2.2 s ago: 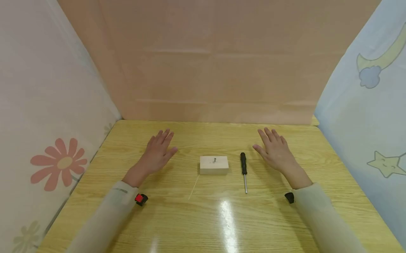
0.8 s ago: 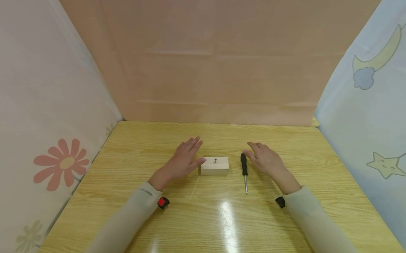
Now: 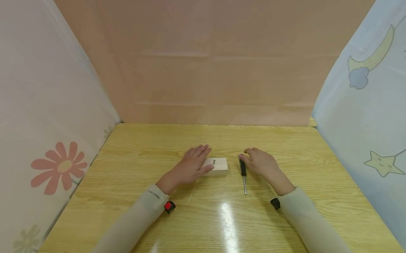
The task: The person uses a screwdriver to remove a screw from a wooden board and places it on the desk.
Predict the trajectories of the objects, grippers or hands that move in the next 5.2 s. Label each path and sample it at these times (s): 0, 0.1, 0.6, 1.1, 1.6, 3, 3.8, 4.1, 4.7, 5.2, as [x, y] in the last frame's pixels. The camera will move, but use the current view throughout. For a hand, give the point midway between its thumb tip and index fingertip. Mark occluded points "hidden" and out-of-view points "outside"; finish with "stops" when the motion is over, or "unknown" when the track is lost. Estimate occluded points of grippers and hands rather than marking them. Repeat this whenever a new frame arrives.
black-handled screwdriver: [244, 173] [244, 173] [244, 173] [244, 173] [243, 156] [219, 145] stops
left hand: [215, 158] [216, 159] [219, 161] [221, 163] stops
right hand: [246, 155] [246, 157] [246, 161] [245, 164] [243, 139] [222, 136] [218, 135] [214, 140] stops

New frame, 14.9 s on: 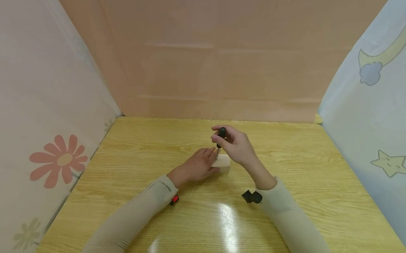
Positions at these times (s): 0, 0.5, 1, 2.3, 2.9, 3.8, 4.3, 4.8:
black-handled screwdriver: [219, 143] [219, 142] [220, 142] [219, 142] [223, 140] [238, 142] [244, 147] [246, 152]
right hand: [216, 133] [220, 128] [219, 132] [218, 133] [223, 130] [240, 129] [246, 133] [247, 138]

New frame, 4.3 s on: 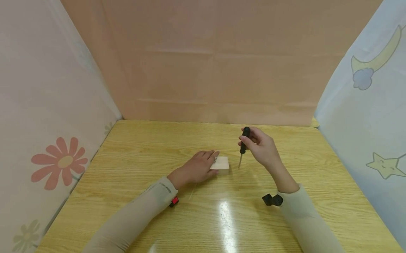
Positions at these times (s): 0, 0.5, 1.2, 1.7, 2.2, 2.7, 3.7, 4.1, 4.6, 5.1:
black-handled screwdriver: [243, 149] [245, 154] [244, 159] [243, 162] [243, 164] [242, 165] [240, 167] stops
right hand: [244, 134] [245, 140] [244, 145] [242, 149] [242, 151] [241, 152] [239, 155] stops

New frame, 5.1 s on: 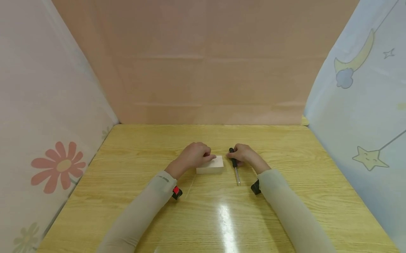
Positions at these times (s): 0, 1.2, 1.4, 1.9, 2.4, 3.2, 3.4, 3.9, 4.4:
small metal screw: hidden [210, 159] [210, 157] [203, 157] [195, 158] [187, 157] [185, 157] [181, 161] [184, 167]
left hand: [213, 160] [215, 159] [214, 157] [206, 156] [197, 156] [188, 158] [186, 158] [182, 161] [185, 167]
right hand: [234, 156] [234, 157] [233, 157] [234, 157] [233, 156] [234, 157] [233, 156] [238, 152] [242, 148]

